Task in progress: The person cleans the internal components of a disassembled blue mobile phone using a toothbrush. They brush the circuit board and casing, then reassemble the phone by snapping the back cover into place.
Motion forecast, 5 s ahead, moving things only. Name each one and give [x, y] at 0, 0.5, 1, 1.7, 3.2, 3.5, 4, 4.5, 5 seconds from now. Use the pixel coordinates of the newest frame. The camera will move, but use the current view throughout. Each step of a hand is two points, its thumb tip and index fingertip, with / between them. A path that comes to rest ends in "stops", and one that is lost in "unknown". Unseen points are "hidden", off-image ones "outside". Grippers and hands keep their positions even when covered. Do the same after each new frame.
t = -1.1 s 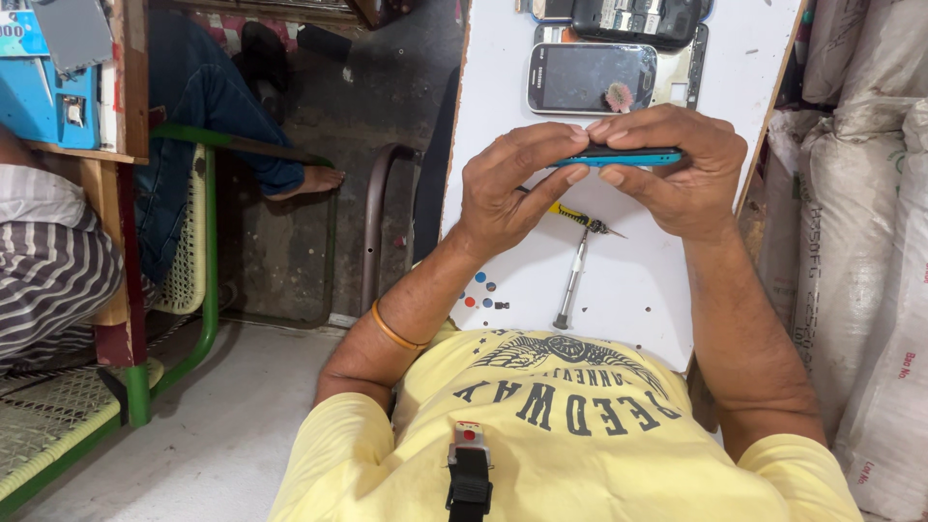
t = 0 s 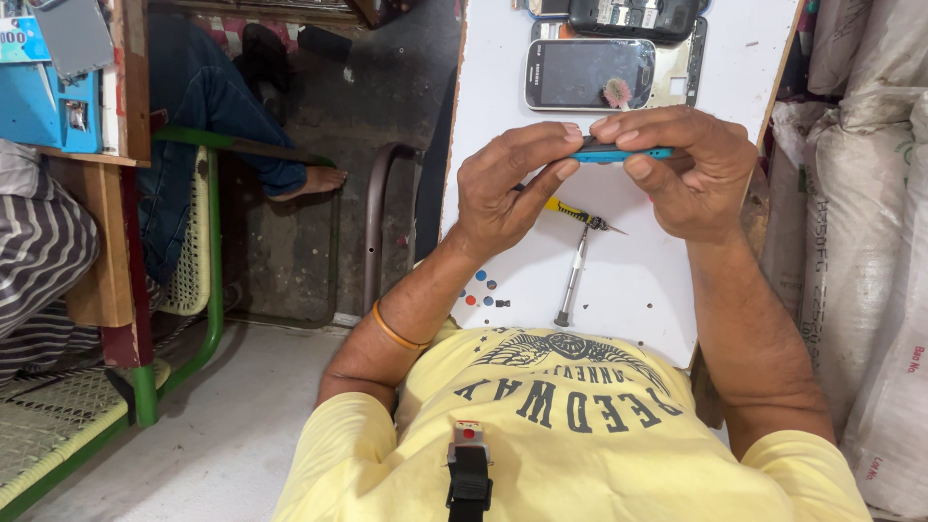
blue keypad mobile phone: [612, 154] [582, 126] [569, 119] [564, 110] [565, 147] [562, 148] [533, 115] [555, 120] [602, 141]
left hand: [576, 169]/[575, 144] [554, 133]/[548, 107] [531, 121]/[546, 95] [546, 136]/[542, 125] [545, 140]/[535, 78] [546, 142]/[542, 79] [514, 109]/[496, 40] [502, 108]/[516, 97] [560, 152]/[564, 103]
right hand: [629, 160]/[626, 142] [697, 120]/[681, 70] [571, 166]/[575, 142] [571, 171]/[574, 132] [547, 179]/[563, 119] [546, 172]/[553, 123] [556, 178]/[584, 123] [596, 169]/[630, 113] [606, 157]/[635, 130]

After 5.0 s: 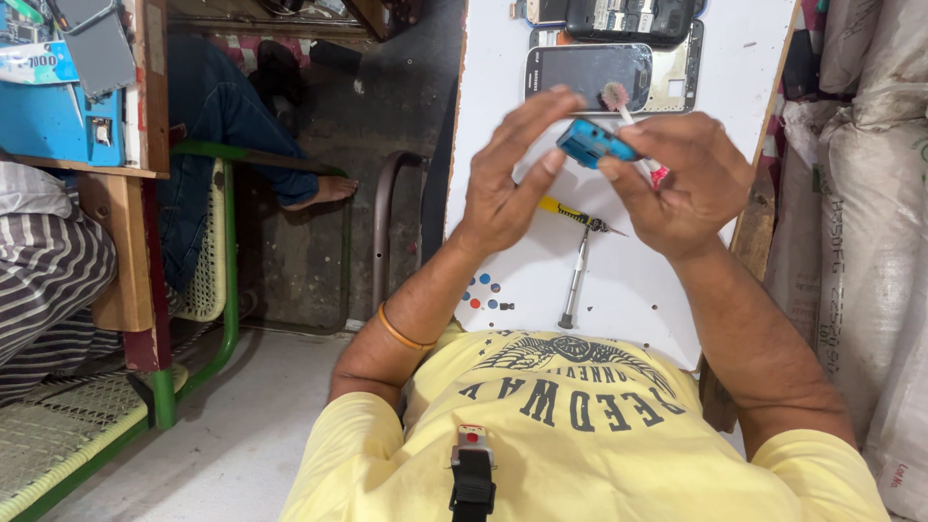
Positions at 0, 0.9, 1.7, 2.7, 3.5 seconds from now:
blue keypad mobile phone: [599, 145] [578, 149] [585, 155] [582, 157] [583, 138]
left hand: [558, 157]/[560, 109] [553, 158]/[558, 127] [535, 150]/[545, 121] [547, 154]/[547, 119] [530, 147]/[538, 87]
right hand: [603, 160]/[630, 134] [564, 163]/[581, 139] [577, 170]/[601, 142] [574, 171]/[595, 153] [568, 164]/[581, 127]

